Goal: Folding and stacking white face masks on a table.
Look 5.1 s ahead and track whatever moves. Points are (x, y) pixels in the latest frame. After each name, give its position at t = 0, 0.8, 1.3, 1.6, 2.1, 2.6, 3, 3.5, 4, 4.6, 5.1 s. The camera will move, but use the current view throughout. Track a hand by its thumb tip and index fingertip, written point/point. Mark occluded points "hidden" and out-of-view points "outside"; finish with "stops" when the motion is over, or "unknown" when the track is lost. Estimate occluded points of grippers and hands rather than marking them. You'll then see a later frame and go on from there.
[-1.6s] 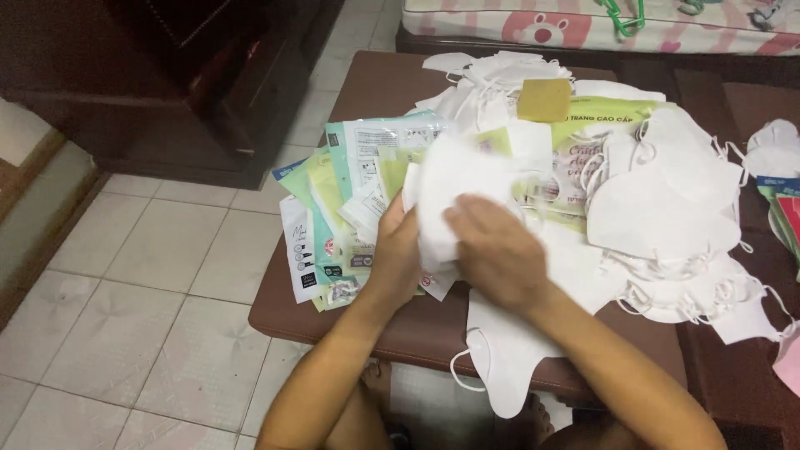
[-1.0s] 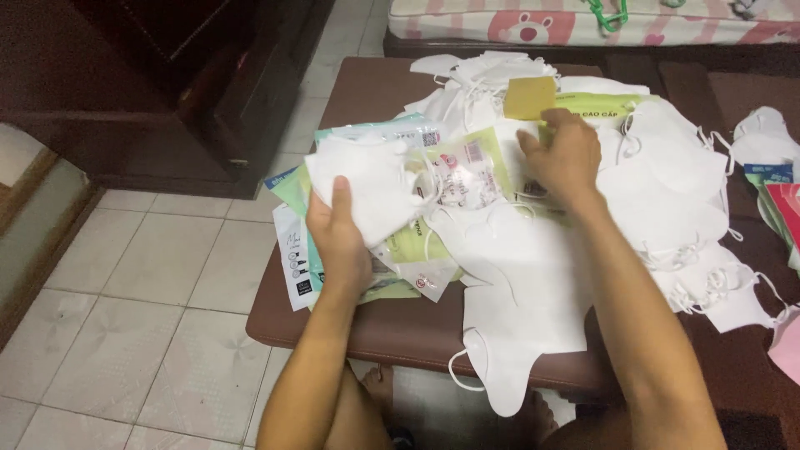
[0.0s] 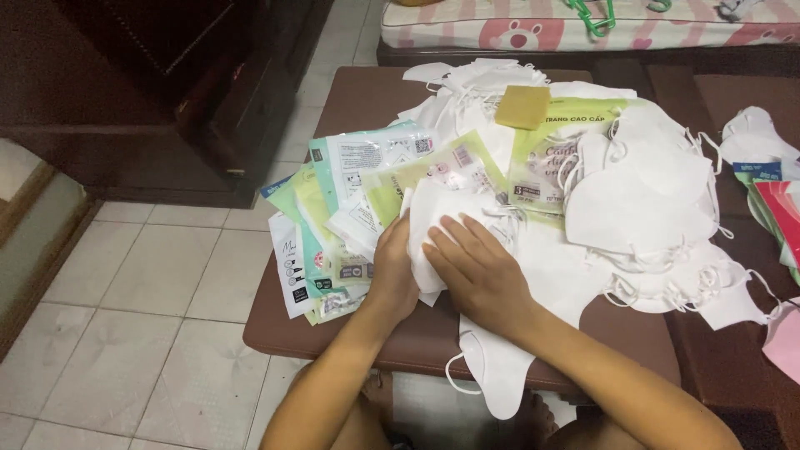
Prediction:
stack of white face masks: (452, 235) (406, 210) (416, 219) (435, 244) (440, 242) (448, 243) (439, 240) (437, 243) (430, 225) (416, 224) (426, 223)
white face mask: (478, 119) (447, 103) (512, 86) (456, 209) hidden hidden hidden hidden hidden hidden hidden
white face mask: hidden hidden hidden hidden (455, 117) (443, 105) (491, 92) (490, 180) (433, 219) hidden hidden
white face mask: hidden hidden hidden hidden hidden hidden hidden hidden (506, 120) (513, 119) (482, 164)
left hand: (408, 207)/(433, 209) (378, 204)/(382, 184) (392, 211)/(397, 193) (410, 210)/(421, 202) (413, 219)/(421, 215) (426, 218)/(435, 223) (414, 226)/(423, 207) (418, 217)/(429, 207) (400, 208)/(417, 214) (382, 210)/(389, 190) (390, 211)/(393, 196)
right hand: (442, 262)/(419, 242) (433, 119)/(450, 105) (543, 99)/(552, 71) (490, 238)/(489, 236) (482, 169)/(478, 160) (454, 109)/(455, 86) (526, 82)/(527, 82) (520, 222)/(506, 196) (437, 275)/(412, 259) (557, 109)/(560, 99) (507, 191)/(510, 200)

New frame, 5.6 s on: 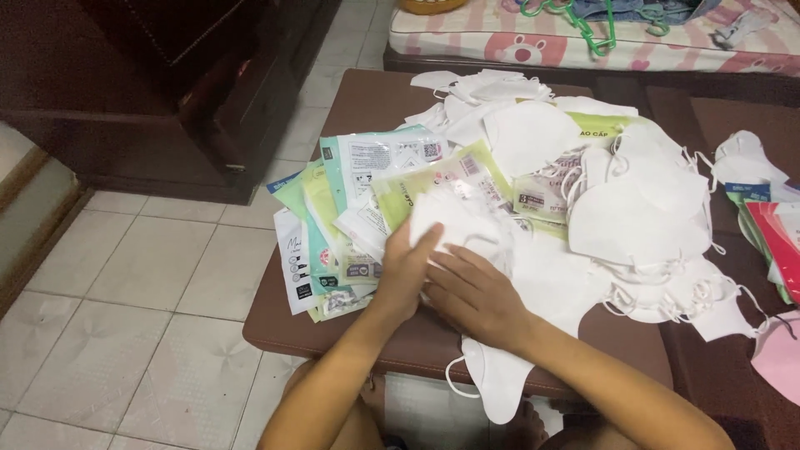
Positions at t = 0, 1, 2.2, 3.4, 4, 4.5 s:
stack of white face masks: (458, 235) (419, 221) (456, 226) (426, 223) stops
white face mask: (530, 135) (685, 145) (472, 220) hidden hidden hidden
white face mask: hidden (483, 123) hidden (691, 82) (563, 141) (769, 183)
yellow square pad: (537, 118) (537, 118) (537, 118) (537, 118) (543, 110) (601, 139)
left hand: (438, 220)/(441, 212) (383, 210)/(387, 193) (436, 211)/(439, 207) (399, 209)/(404, 194) stops
right hand: (427, 295)/(427, 278) (668, 141)/(700, 118) (440, 276)/(433, 271) (725, 55)/(726, 43) (557, 121)/(572, 106) (782, 165)/outside

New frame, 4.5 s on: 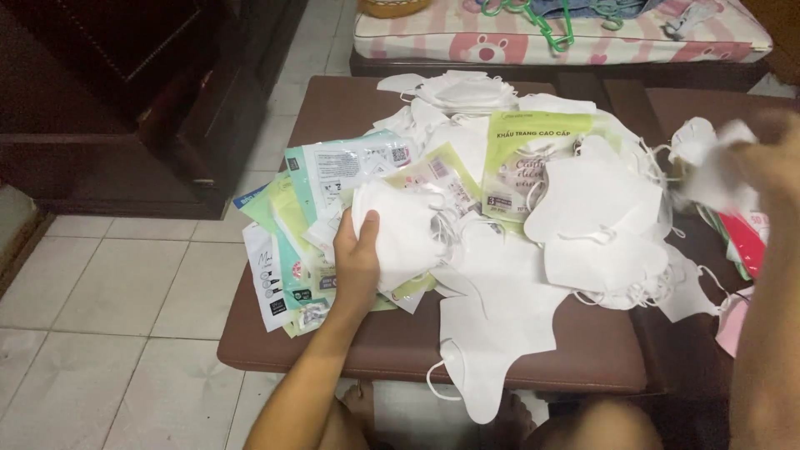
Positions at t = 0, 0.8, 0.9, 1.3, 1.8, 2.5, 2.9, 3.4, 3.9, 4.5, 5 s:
stack of white face masks: (400, 233) (396, 234) (404, 234) (440, 235) (455, 258) (466, 268) (464, 265) (468, 264) (479, 271) (646, 234) (465, 269)
white face mask: (719, 169) (470, 205) (510, 177) (444, 229) hidden hidden hidden hidden hidden hidden hidden
yellow square pad: (559, 137) (684, 191) stops
left hand: (371, 218)/(378, 203) (370, 216)/(379, 203) (373, 215)/(379, 203) (403, 230)/(415, 231) (456, 270)/(457, 248) (459, 282)/(458, 247) (461, 284)/(459, 253) (467, 281)/(463, 259) (459, 269)/(451, 264) (349, 230)/(356, 210) (455, 288)/(444, 255)
right hand: (730, 150)/(764, 121) (498, 228)/(498, 228) (504, 226)/(518, 232) (407, 291)/(403, 288) (469, 274)/(480, 249) (472, 286)/(478, 245) (460, 291)/(460, 227) (461, 293)/(471, 237) (469, 290)/(490, 203) (612, 197)/(624, 183) (483, 282)/(482, 232)

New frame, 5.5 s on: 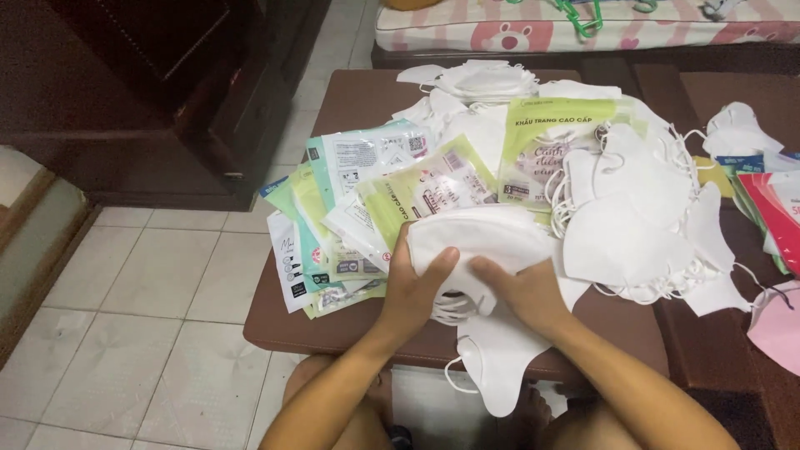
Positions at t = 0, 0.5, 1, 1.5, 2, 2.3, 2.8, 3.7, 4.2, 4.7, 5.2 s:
stack of white face masks: (478, 250) (487, 283) (476, 222) (479, 234) (481, 238) (481, 238) (483, 240) (471, 237) (476, 251) (469, 254) (469, 253)
left hand: (466, 250)/(448, 227) (465, 297)/(470, 266) (474, 232)/(473, 222) (487, 285)/(463, 223) (484, 282)/(474, 235) (488, 286)/(469, 232) (495, 292)/(471, 231) (479, 283)/(458, 235) (485, 296)/(458, 244) (465, 284)/(452, 247) (470, 288)/(458, 248)
right hand: (467, 264)/(483, 254) (473, 287)/(494, 262) (467, 252)/(488, 222) (483, 266)/(480, 242) (507, 252)/(514, 244) (472, 269)/(478, 242) (499, 257)/(502, 242) (471, 298)/(481, 249) (479, 293)/(485, 277) (502, 274)/(502, 256) (500, 279)/(484, 274)

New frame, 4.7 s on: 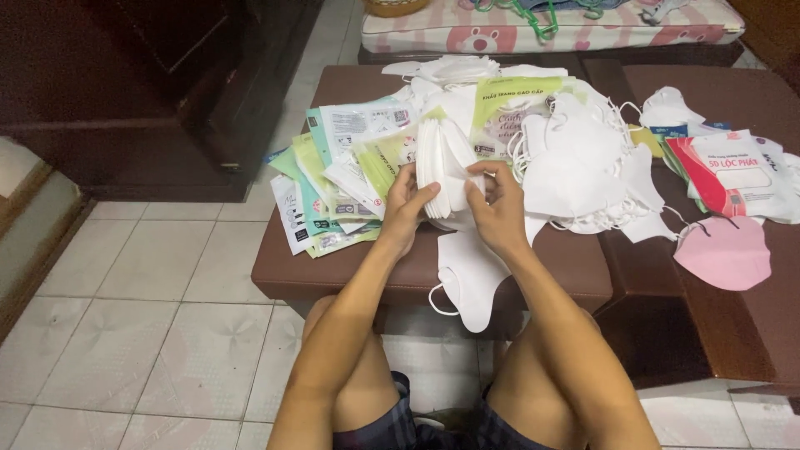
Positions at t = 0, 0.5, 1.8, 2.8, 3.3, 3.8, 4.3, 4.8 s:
stack of white face masks: (445, 169) (445, 167) (454, 156) (455, 173) (453, 182) stops
left hand: (442, 185)/(433, 166) (445, 188)/(437, 168) (456, 174)/(446, 159) (457, 201)/(447, 182) (449, 195)/(446, 183) (455, 199)/(447, 186) (458, 206)/(449, 189) (453, 202)/(449, 191)
right hand: (471, 186)/(470, 172) (469, 189)/(456, 182) (465, 187)/(459, 170) (457, 212)/(457, 206) (476, 208)/(471, 203) (470, 214)/(471, 192) (461, 220)/(464, 202) (471, 212)/(462, 192)

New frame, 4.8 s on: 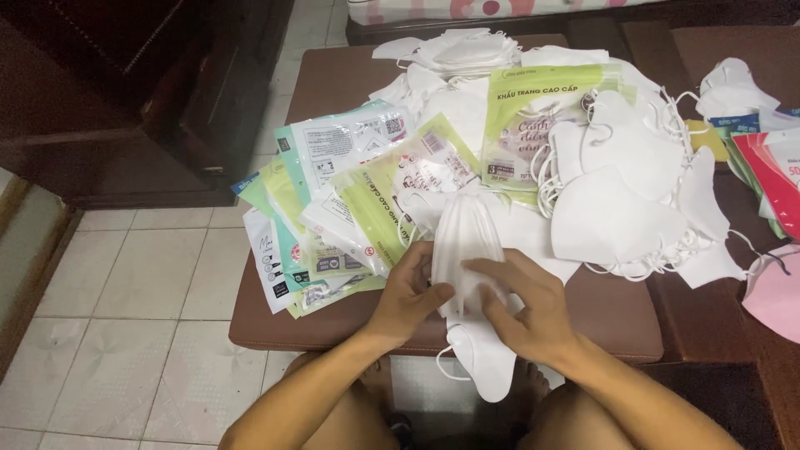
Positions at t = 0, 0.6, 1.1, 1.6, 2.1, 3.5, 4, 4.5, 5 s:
stack of white face masks: (468, 252) (470, 254) (468, 255) (449, 255) (462, 262) (457, 266) (458, 267) (465, 271) (457, 267)
left hand: (460, 287)/(455, 256) (454, 280)/(455, 258) (459, 283)/(449, 260) (454, 283)/(443, 248) (466, 286)/(454, 255) (459, 285)/(446, 252) (451, 286)/(445, 256) (460, 295)/(453, 265) (437, 275)/(442, 253)
right hand: (487, 291)/(472, 266) (481, 293)/(474, 272) (455, 305)/(465, 277) (474, 298)/(483, 245) (460, 312)/(472, 263) (488, 295)/(472, 276) (485, 295)/(476, 270) (466, 310)/(474, 296) (487, 293)/(485, 288)

